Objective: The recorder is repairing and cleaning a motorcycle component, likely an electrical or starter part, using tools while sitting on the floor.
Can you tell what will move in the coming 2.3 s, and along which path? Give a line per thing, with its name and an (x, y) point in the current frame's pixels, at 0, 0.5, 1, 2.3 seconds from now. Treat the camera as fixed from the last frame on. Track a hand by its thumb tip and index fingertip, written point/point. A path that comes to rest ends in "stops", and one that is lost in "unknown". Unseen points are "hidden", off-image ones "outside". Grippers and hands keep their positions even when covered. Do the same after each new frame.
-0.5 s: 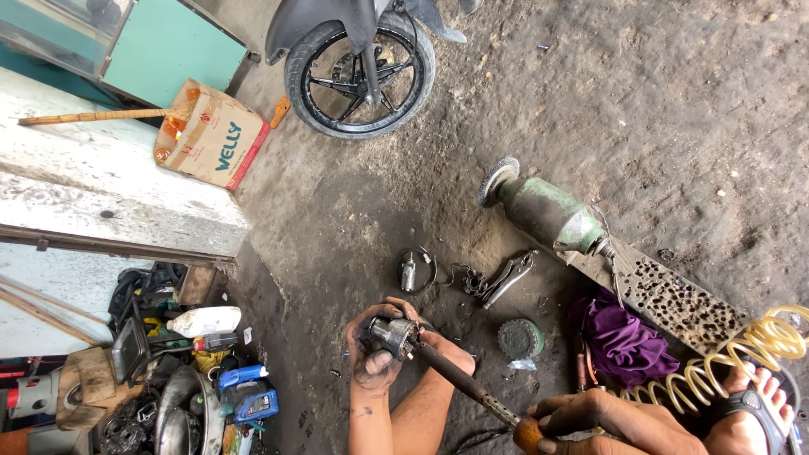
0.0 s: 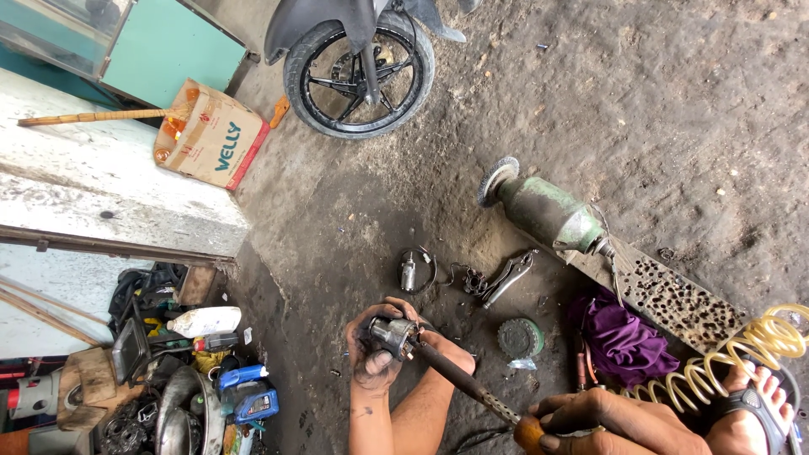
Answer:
right hand: (530, 438)/(553, 453) (535, 440)/outside (541, 444)/outside (535, 449)/outside

